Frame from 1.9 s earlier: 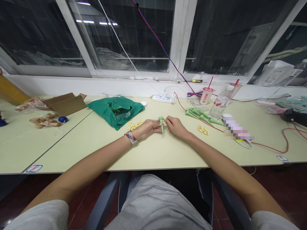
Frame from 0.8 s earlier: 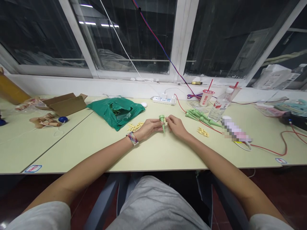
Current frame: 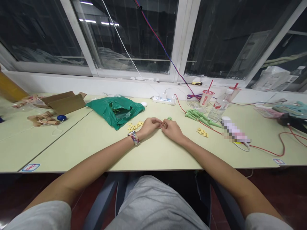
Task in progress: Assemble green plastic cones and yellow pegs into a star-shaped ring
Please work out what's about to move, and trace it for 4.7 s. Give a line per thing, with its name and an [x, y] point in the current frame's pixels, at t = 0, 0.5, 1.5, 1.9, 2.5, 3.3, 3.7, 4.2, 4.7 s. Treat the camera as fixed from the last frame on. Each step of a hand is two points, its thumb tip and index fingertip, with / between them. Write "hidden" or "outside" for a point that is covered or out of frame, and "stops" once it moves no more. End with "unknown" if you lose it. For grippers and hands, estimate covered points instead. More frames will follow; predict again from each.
green plastic cone: [169, 119] [168, 118] [163, 114] [163, 112] stops
green plastic cone: hidden hidden hidden hidden hidden [187, 114] [168, 111] [147, 113] [132, 108]
left hand: [163, 124]/[163, 123] [160, 123]/[161, 123] [160, 124]/[161, 123] [161, 124]/[161, 123] [161, 124]/[161, 123] [161, 124]/[161, 124] [160, 116]/[156, 113] [144, 106]/[146, 107] [129, 102]/[134, 103]
right hand: [164, 128]/[163, 128] [168, 124]/[169, 122] [165, 120]/[165, 118] [164, 117]/[164, 117] [164, 116]/[164, 117] [189, 117]/[188, 115] [168, 113]/[169, 112] [152, 122]/[154, 121] [143, 132]/[140, 129]

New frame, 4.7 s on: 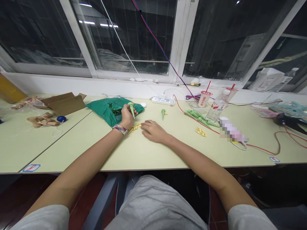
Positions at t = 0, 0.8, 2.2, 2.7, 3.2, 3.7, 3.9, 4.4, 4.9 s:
green plastic cone: [132, 109] [150, 113] [153, 116] [153, 117] [152, 118] [153, 118] [154, 119] stops
left hand: [129, 103]/[134, 104] [151, 114]/[151, 110] [154, 116]/[153, 115] [153, 117]/[151, 115] [154, 118]/[151, 116] [155, 118]/[152, 116] [157, 119]/[154, 115] stops
right hand: [142, 132]/[140, 130] [157, 116]/[155, 116] [156, 115]/[157, 114] [156, 117]/[155, 117] [154, 118]/[155, 118] [154, 119]/[156, 119] [158, 119]/[158, 118] [203, 128]/[198, 128] [198, 128]/[197, 129]

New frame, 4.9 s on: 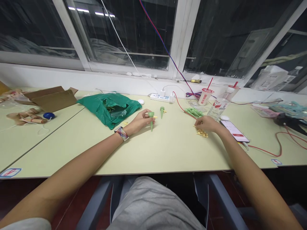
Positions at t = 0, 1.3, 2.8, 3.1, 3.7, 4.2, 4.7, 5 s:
green plastic cone: [152, 119] [156, 122] stops
small yellow peg: [155, 117] [159, 120] [160, 122] [160, 122] [160, 121] stops
small yellow forked peg: [196, 126] [161, 120] stops
left hand: [157, 119]/[152, 116] [159, 121]/[154, 118] [160, 122]/[156, 118] [160, 122]/[156, 119] [161, 122]/[156, 119] [161, 121]/[155, 118] [161, 122]/[156, 119] [161, 121]/[158, 118]
right hand: [198, 127]/[197, 128] [158, 120]/[160, 121] [162, 117]/[164, 125] [161, 118]/[164, 125] [160, 119]/[163, 125] [160, 119]/[163, 125] stops

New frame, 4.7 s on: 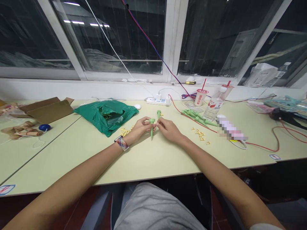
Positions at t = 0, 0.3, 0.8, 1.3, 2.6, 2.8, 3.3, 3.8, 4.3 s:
green plastic cone: [152, 127] [153, 125] [159, 123] [166, 118] stops
green plastic cone: hidden hidden hidden hidden hidden hidden [199, 118] [183, 114] [140, 115]
small yellow peg: [154, 125] [156, 124] [163, 121] [169, 117] stops
small yellow forked peg: [156, 125] [157, 124] [164, 122] [170, 118] stops
left hand: [158, 126]/[153, 123] [158, 124]/[155, 122] [156, 123]/[154, 123] [153, 123]/[152, 122] [152, 123]/[152, 123] [152, 123]/[152, 123] [153, 123]/[152, 123] [155, 122]/[154, 122] [138, 109]/[137, 111]
right hand: [157, 124]/[159, 127] [158, 122]/[159, 126] [164, 122]/[164, 122] [171, 118]/[170, 117] [169, 118]/[169, 116] [181, 116]/[181, 114] [202, 122]/[200, 119] [185, 120]/[184, 115] [151, 119]/[149, 118]

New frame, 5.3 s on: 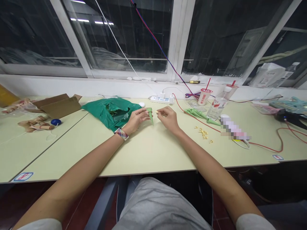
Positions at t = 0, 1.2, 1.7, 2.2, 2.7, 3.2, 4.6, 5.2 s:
green plastic cone: [151, 115] [153, 118] [152, 118] [153, 119] [152, 119] [154, 121] [156, 123] [156, 124]
small yellow peg: [157, 113] [155, 116] [156, 116] [156, 117] [155, 117] [157, 119] [159, 120] [159, 122]
small yellow forked peg: hidden hidden hidden hidden [167, 117] [163, 119] [161, 122] [161, 121]
left hand: [150, 112]/[151, 110] [153, 117]/[150, 117] [154, 116]/[153, 113] [157, 118]/[153, 113] [156, 118]/[152, 113] [158, 119]/[154, 115] [160, 121]/[157, 118] [160, 121]/[157, 118]
right hand: [158, 113]/[156, 113] [152, 116]/[156, 116] [161, 118]/[162, 114] [200, 127]/[196, 126] [168, 118]/[166, 118] [163, 120]/[161, 120] [162, 119]/[162, 124] [161, 121]/[164, 126]

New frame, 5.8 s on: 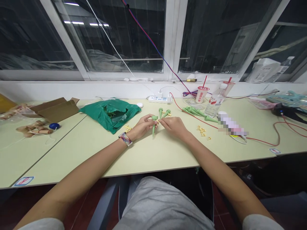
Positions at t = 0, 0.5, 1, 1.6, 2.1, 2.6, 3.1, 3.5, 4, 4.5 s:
green plastic cone: [154, 124] [154, 124] [154, 124] [154, 124] [154, 124] [165, 122] [168, 120] [169, 117] stops
small yellow peg: [157, 122] [157, 122] [157, 122] [157, 122] [158, 122] [169, 123] [170, 121] [171, 120] stops
small yellow forked peg: [159, 121] [159, 121] [159, 121] [159, 122] [160, 122] [170, 124] hidden hidden hidden hidden
right hand: [159, 121]/[163, 125] [159, 121]/[162, 126] [158, 122]/[161, 125] [159, 122]/[161, 126] [159, 124]/[160, 125] [171, 125]/[172, 126] [174, 122]/[175, 123] [174, 120]/[175, 121] stops

